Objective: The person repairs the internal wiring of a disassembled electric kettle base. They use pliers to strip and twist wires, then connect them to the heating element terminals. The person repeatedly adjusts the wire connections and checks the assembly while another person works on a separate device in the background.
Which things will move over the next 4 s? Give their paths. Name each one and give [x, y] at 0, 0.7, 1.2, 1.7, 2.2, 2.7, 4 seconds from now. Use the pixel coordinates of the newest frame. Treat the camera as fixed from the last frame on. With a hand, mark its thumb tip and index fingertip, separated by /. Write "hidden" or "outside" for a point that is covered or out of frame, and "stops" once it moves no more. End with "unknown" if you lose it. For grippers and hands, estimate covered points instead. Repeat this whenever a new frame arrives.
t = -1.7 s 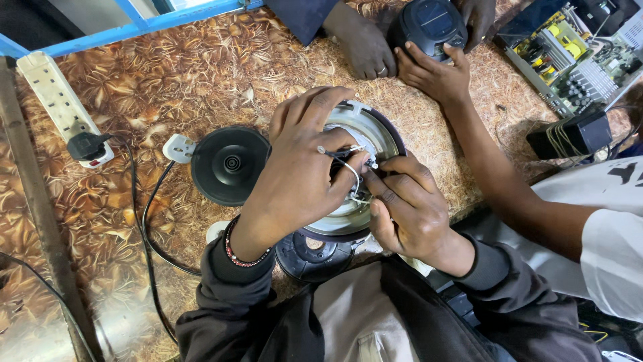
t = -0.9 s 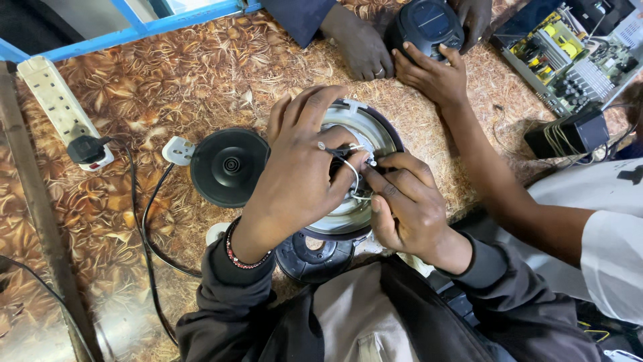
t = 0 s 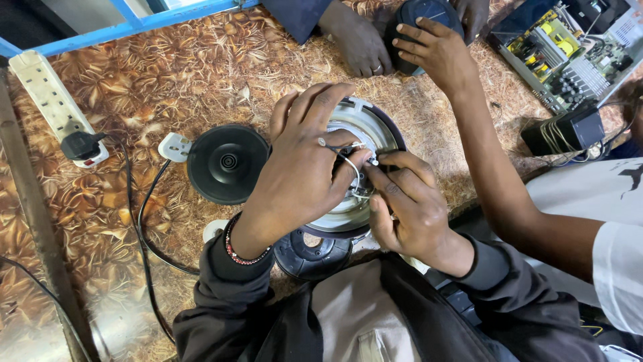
left hand: [369, 150]/[355, 148] [367, 149]/[353, 149] [365, 151]/[348, 148] [363, 148]/[352, 148] [365, 145]/[344, 149] [363, 144]/[341, 145] [362, 141]/[348, 145]

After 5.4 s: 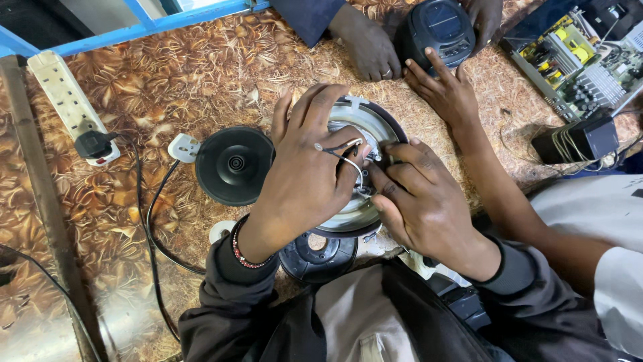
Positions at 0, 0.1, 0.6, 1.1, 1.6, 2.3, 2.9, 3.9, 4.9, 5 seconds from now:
left hand: [364, 146]/[356, 150] [366, 145]/[357, 148] [360, 146]/[350, 145] [358, 147]/[357, 141] [358, 145]/[358, 140] [361, 147]/[355, 137] [368, 155]/[361, 139] [368, 151]/[353, 147] [365, 148]/[362, 144] [366, 145]/[356, 141]
right hand: [374, 201]/[370, 170] [373, 199]/[368, 170] [376, 180]/[375, 164] [370, 162]/[370, 116] [374, 159]/[367, 123] [371, 155]/[368, 129] [374, 159]/[366, 127] [375, 156]/[372, 130] [373, 156]/[374, 131] [365, 158]/[372, 127]

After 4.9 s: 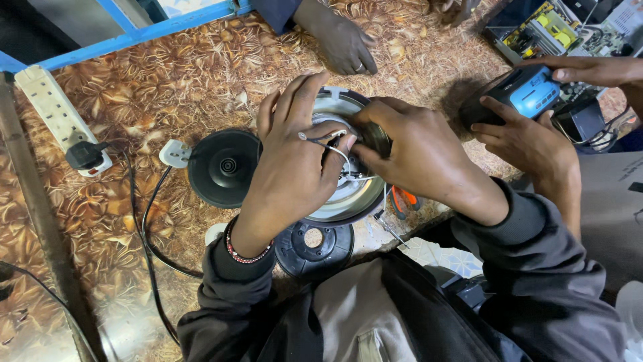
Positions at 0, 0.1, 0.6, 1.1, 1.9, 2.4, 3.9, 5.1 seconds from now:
disassembled electric kettle: [327, 158] [326, 156] [317, 156] [315, 159] [334, 175] [332, 172] [338, 179] [339, 175]
orange-handled needle-nose pliers: [399, 191] [399, 191] [395, 184] [423, 169] [420, 171] [415, 176] [409, 182] [407, 171]
left hand: [348, 137]/[347, 135] [350, 135]/[341, 132] [329, 141]/[323, 137] [322, 153]/[315, 135] [338, 183]/[336, 151] [341, 176]/[343, 147] [342, 177]/[346, 154] [329, 183]/[345, 150]
right hand: [359, 147]/[358, 121] [351, 149]/[356, 118] [390, 208]/[406, 181] [433, 176]/[424, 182] [452, 166]/[463, 179] [440, 175]/[449, 179] [404, 201]/[432, 179] [403, 179]/[405, 174]

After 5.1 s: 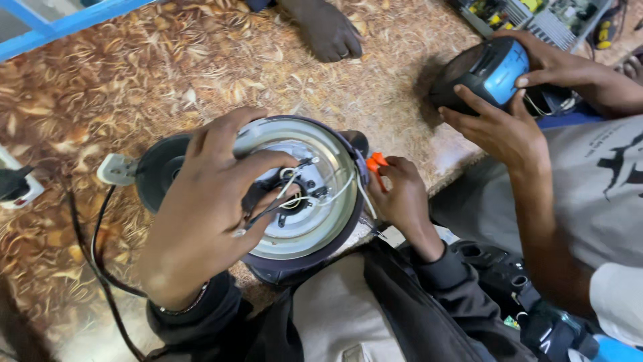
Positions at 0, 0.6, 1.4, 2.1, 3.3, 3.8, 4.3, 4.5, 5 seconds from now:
right hand: [372, 173]/[374, 167] [417, 180]/[405, 155] [320, 264]/[315, 181] [317, 246]/[312, 178] [323, 237]/[312, 176] [318, 239]/[311, 175] [323, 227]/[314, 179] [325, 226]/[319, 172] [321, 227]/[313, 172]

